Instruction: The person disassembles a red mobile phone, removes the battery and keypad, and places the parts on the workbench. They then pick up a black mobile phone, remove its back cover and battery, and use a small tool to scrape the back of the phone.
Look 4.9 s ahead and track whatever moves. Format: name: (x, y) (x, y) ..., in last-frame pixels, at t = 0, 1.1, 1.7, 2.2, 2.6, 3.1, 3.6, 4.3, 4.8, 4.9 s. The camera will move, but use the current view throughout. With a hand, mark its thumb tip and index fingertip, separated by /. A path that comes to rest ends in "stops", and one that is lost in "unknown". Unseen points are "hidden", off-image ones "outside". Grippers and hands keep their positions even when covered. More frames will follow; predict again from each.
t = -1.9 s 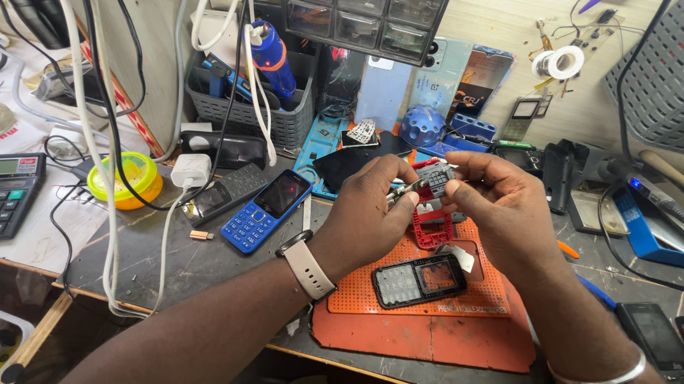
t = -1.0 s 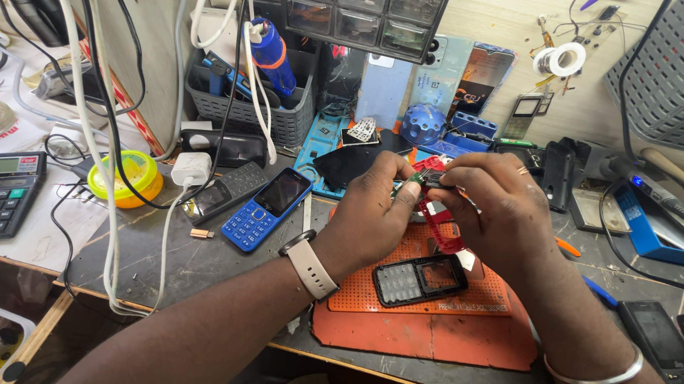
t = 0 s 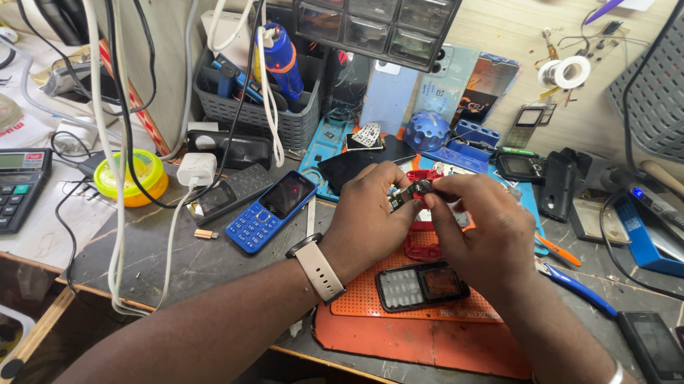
red mobile phone body with circuit board and screen: (423, 217) (419, 201) (412, 209) (405, 187) (422, 184) (425, 184) (427, 183) (428, 186) (437, 196) (441, 210)
small black plastic speaker cover: (425, 188) (462, 176) (470, 173) hidden hidden hidden hidden hidden hidden hidden
beige strip of tape: hidden hidden (421, 219) (408, 195) (426, 191) (429, 192) (431, 188) (431, 193) (430, 187) (429, 186)
left hand: (421, 202)/(404, 188) (416, 182)/(415, 182) (409, 205)/(422, 179) (392, 182)/(388, 155) (408, 187)/(416, 172) (412, 194)/(411, 171) (416, 199)/(414, 174) (415, 205)/(417, 176) (422, 208)/(427, 186) (430, 219)/(437, 198)
right hand: (431, 196)/(440, 185) (460, 187)/(468, 165) (475, 177)/(473, 175) (429, 212)/(422, 218) (431, 202)/(429, 218) (434, 197)/(440, 216) (435, 197)/(445, 211) (416, 229)/(448, 200) (446, 192)/(462, 192) (451, 182)/(470, 181)

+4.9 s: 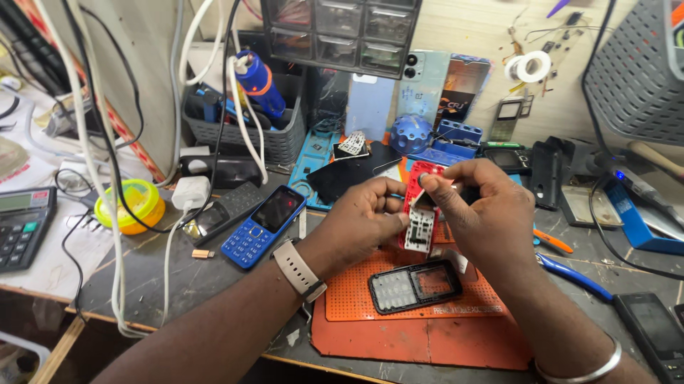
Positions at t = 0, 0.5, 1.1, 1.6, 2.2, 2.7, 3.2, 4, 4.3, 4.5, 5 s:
red mobile phone body with circuit board and screen: (421, 207) (407, 183) (398, 184) (410, 189) (408, 194) (421, 205) (422, 209) (424, 212) (429, 215) (429, 214) (425, 211)
beige strip of tape: (409, 184) (408, 179) (400, 183) (404, 192) (408, 203) (422, 213) (423, 217) stops
left hand: (411, 217)/(418, 195) (398, 195)/(404, 171) (395, 206)/(397, 185) (400, 219)/(402, 206) (393, 213)/(400, 197) (405, 222)/(414, 206) (404, 223)/(410, 210) (403, 227)/(408, 221) (417, 230)/(427, 225) (415, 224)/(428, 218) (411, 228)/(420, 215)
right hand: (425, 179)/(446, 176) (415, 200)/(414, 208) (410, 209)/(404, 210) (410, 199)/(410, 205) (438, 193)/(421, 170) (441, 181)/(440, 184) (439, 182)/(429, 182) (446, 182)/(436, 186) (450, 182)/(449, 192) (449, 180)/(448, 197) (446, 180)/(429, 183)

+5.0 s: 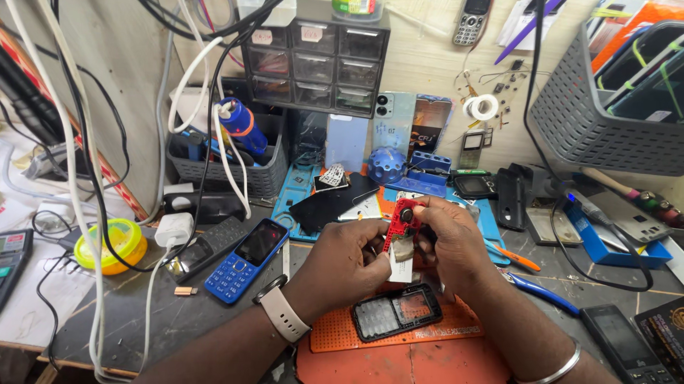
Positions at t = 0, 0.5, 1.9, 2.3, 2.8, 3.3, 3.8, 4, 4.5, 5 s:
red mobile phone body with circuit board and screen: (401, 240) (402, 233) (382, 239) (386, 244) stops
small black plastic speaker cover: hidden hidden (399, 217) (400, 219) (394, 222) (392, 221) (392, 220) (391, 225) (385, 220) (386, 222)
beige strip of tape: (403, 249) (404, 240) (386, 246) (390, 250) (393, 251) (391, 256) stops
left hand: (388, 258)/(396, 245) (382, 251)/(395, 239) (375, 233)/(377, 214) (381, 238)/(383, 216) (383, 239)/(386, 218) (385, 232)/(387, 225) (385, 231)/(386, 223) (383, 224)/(385, 223) (375, 220)/(374, 229) (381, 226)/(382, 224)
right hand: (419, 210)/(404, 213) (421, 206)/(406, 210) (408, 217)/(401, 205) (413, 209)/(407, 201) (404, 224)/(398, 208) (400, 228)/(401, 210) (409, 209)/(391, 216) (405, 214)/(392, 214) (392, 235)/(390, 208) (400, 221)/(388, 215)

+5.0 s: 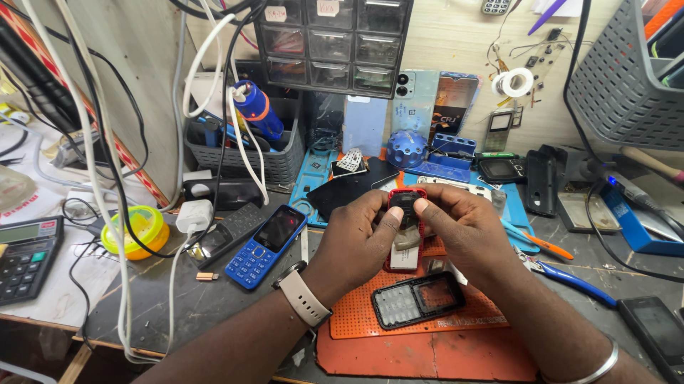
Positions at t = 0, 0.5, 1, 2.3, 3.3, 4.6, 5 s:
left hand: (400, 211)/(401, 208) (400, 210)/(398, 211) (394, 211)/(379, 179) (399, 213)/(390, 200) (396, 206)/(386, 199) (402, 202)/(388, 190) (396, 209)/(394, 202)
right hand: (420, 205)/(407, 199) (418, 204)/(406, 190) (404, 223)/(414, 202) (415, 223)/(419, 217) (395, 240)/(431, 221) (392, 247)/(426, 218) (399, 244)/(427, 219)

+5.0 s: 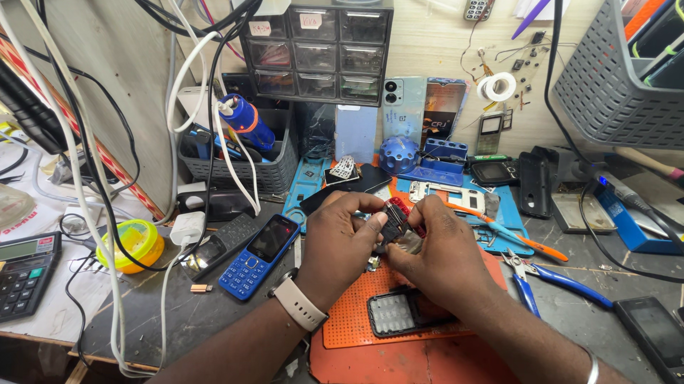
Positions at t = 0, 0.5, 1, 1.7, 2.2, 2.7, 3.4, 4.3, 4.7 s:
red mobile phone body with circuit board and screen: (404, 231) (403, 230) (399, 234) (399, 245) (399, 245) (394, 238) (391, 232) (381, 231) (380, 235)
small black plastic speaker cover: (392, 222) (390, 216) (388, 212) (393, 218) (398, 223) (391, 212) (389, 205) (377, 203) (375, 206)
beige strip of tape: hidden (409, 235) (406, 243) (402, 254) (402, 254) (398, 248) (393, 242) (379, 237) (376, 238)
left hand: (385, 217)/(383, 210) (387, 215)/(386, 203) (383, 208)/(377, 212) (395, 226)/(392, 217) (393, 228)/(391, 211) (386, 217)/(389, 202) (382, 220)/(383, 214) (368, 212)/(374, 203) (366, 212)/(373, 206)
right hand: (390, 251)/(417, 225) (383, 247)/(416, 219) (396, 231)/(407, 223) (403, 216)/(397, 208) (413, 210)/(406, 209) (403, 220)/(395, 206) (401, 225)/(389, 207) (390, 240)/(392, 222) (384, 248)/(387, 238)

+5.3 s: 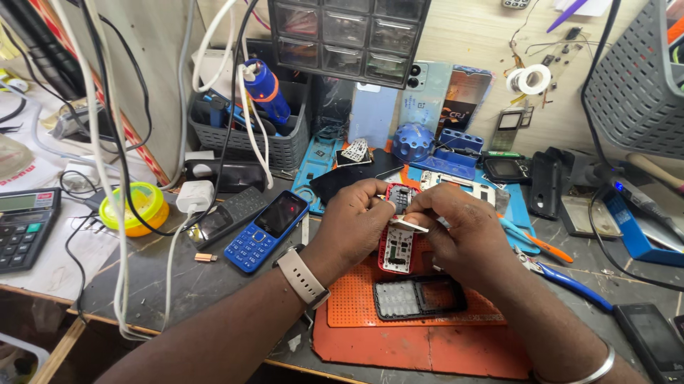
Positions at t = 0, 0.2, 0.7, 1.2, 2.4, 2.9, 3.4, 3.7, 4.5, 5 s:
red mobile phone body with circuit board and screen: (399, 229) (399, 229) (404, 213) (404, 223) (403, 229) (386, 215) (389, 223) (391, 224) (396, 231) (391, 233)
small black plastic speaker cover: (401, 198) (404, 196) (412, 187) (413, 193) hidden hidden hidden hidden hidden (381, 204)
beige strip of tape: (400, 219) (401, 217) (406, 212) (417, 207) (415, 203) (391, 180) (395, 188) (395, 189) (397, 193) (366, 168)
left hand: (388, 207)/(398, 201) (392, 207)/(406, 197) (404, 237)/(407, 185) (403, 243)/(411, 196) (403, 213)/(408, 206) (384, 192)/(389, 191) (380, 180)/(394, 193) (388, 187)/(397, 196) (384, 194)/(382, 187) (359, 171)/(360, 171)
right hand: (411, 223)/(414, 214) (417, 218)/(417, 212) (419, 210)/(426, 205) (425, 197)/(430, 199) (433, 201)/(438, 181) (404, 252)/(401, 205) (411, 224)/(408, 217) (406, 220)/(412, 210) (403, 234)/(398, 226) (400, 236)/(398, 229)

